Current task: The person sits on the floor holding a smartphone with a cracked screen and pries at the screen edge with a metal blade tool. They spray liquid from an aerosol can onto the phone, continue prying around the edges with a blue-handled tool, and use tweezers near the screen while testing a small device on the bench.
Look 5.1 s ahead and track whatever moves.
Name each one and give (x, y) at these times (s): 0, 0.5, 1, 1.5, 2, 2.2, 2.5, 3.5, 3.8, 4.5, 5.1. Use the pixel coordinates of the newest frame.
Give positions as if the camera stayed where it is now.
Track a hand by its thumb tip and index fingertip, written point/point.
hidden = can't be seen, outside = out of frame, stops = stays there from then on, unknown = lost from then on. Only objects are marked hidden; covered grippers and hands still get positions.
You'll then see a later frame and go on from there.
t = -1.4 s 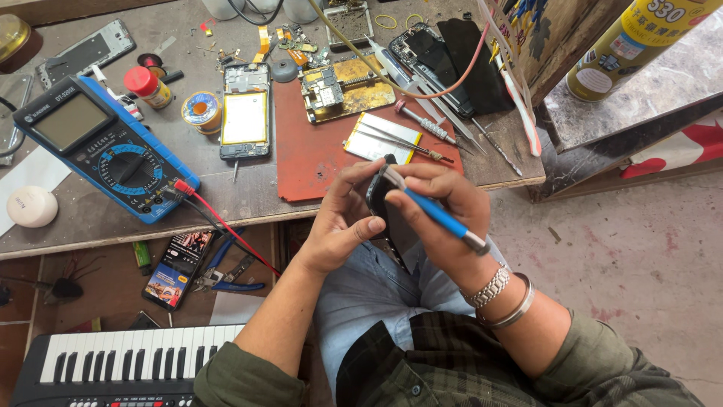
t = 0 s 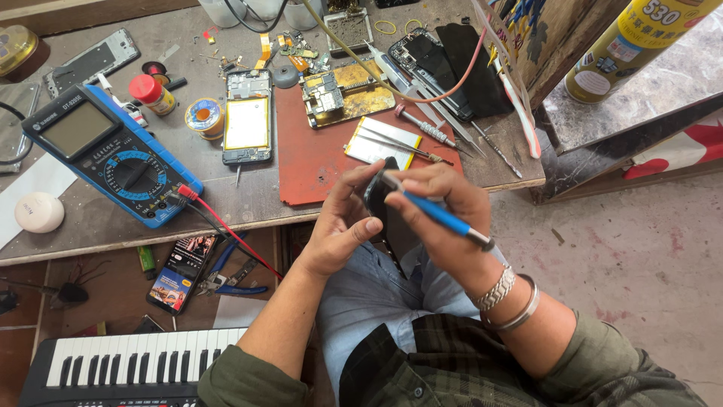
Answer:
blue-handled metal pry tool: (436, 213) (437, 215) (440, 209) (462, 195) (439, 199) (431, 194) (431, 200) (434, 198) (435, 197) (431, 206) (426, 212)
right hand: (396, 200)/(410, 188) (397, 197)/(411, 185) (402, 194)/(417, 181) (419, 185)/(436, 172) (413, 193)/(426, 179) (410, 199)/(421, 186) (410, 197)/(425, 187) (414, 199)/(426, 191) (416, 197)/(427, 190) (413, 203)/(428, 196) (412, 205)/(424, 199)

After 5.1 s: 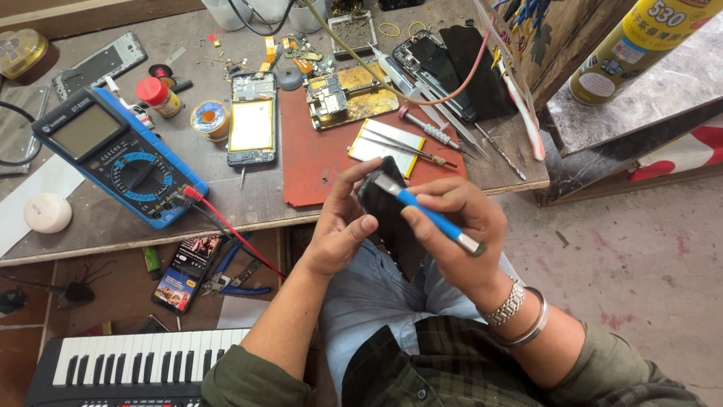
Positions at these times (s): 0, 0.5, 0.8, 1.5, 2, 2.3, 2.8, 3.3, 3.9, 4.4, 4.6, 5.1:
blue-handled metal pry tool: (429, 214) (435, 207) (432, 212) (439, 199) (434, 208) (433, 205) (432, 213) (434, 213) (432, 208) (433, 202) (428, 209) (429, 208)

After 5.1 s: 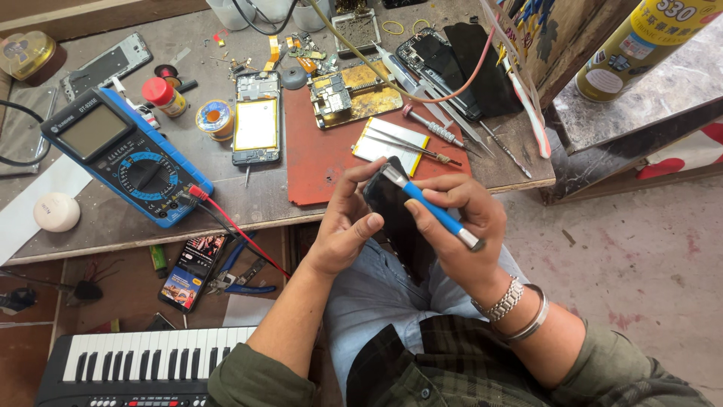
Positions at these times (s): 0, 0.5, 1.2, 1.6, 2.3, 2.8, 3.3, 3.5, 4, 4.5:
black smartphone with cracked screen: (401, 218) (390, 215) stops
blue-handled metal pry tool: (433, 207) (459, 176) (421, 204) (418, 206) (435, 199) (414, 213) stops
left hand: (379, 222)/(380, 163) (370, 217)/(369, 152) (357, 209)/(373, 157) (364, 212)/(372, 158) (361, 210)/(370, 154) (364, 213)/(372, 159) stops
right hand: (413, 210)/(427, 203) (470, 168)/(461, 176) (410, 210)/(421, 196) (404, 210)/(416, 201) (421, 202)/(435, 188) (402, 213)/(414, 204) (404, 215)/(408, 207) (405, 212)/(410, 204) stops

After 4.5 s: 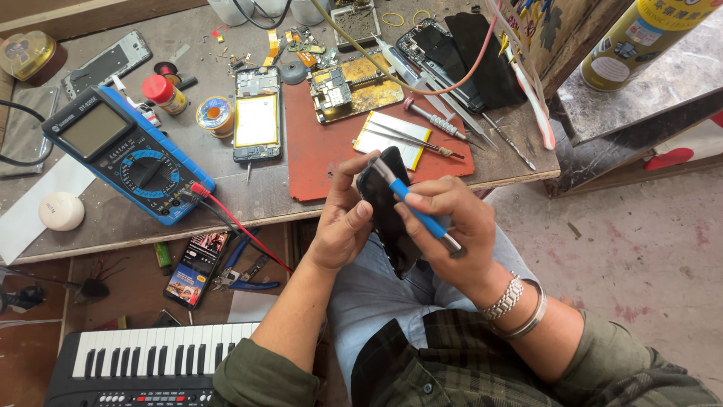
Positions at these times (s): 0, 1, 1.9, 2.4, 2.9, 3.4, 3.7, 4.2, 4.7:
blue-handled metal pry tool: (418, 207) (422, 204) (431, 197) (422, 202) (424, 202) (430, 199) stops
right hand: (408, 207)/(416, 197) (407, 206)/(421, 197) (421, 204)/(428, 184) (413, 209)/(418, 192) (417, 205)/(422, 190) stops

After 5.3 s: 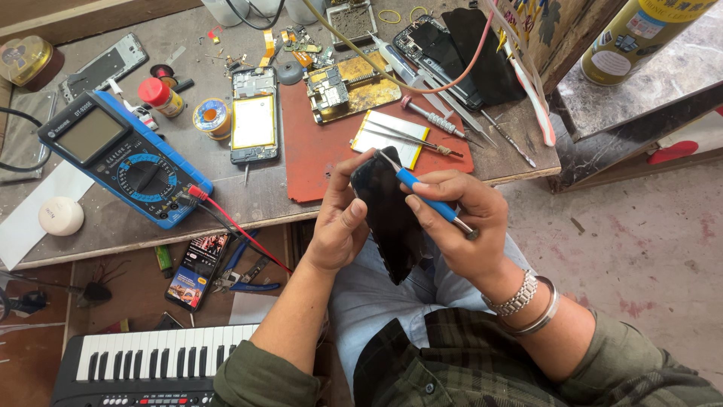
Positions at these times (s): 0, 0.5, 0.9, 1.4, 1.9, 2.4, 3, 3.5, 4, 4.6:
blue-handled metal pry tool: (427, 193) (443, 178) (422, 201) (444, 156) (421, 197) (422, 203) (433, 190) (424, 212) (445, 162) (444, 173)
left hand: (360, 207)/(370, 154) (358, 207)/(372, 153) (358, 208)/(368, 154) (352, 204)/(367, 151) (353, 205)/(364, 151) (356, 208)/(370, 152) (355, 206)/(370, 153) (352, 202)/(367, 149) (342, 198)/(363, 146) (360, 213)/(366, 156)
right hand: (415, 206)/(417, 195) (438, 187)/(442, 173) (411, 206)/(418, 190) (458, 164)/(447, 158) (410, 206)/(415, 188) (414, 207)/(416, 191) (417, 201)/(421, 186) (425, 213)/(428, 194) (451, 177)/(451, 145) (422, 184)/(450, 157)

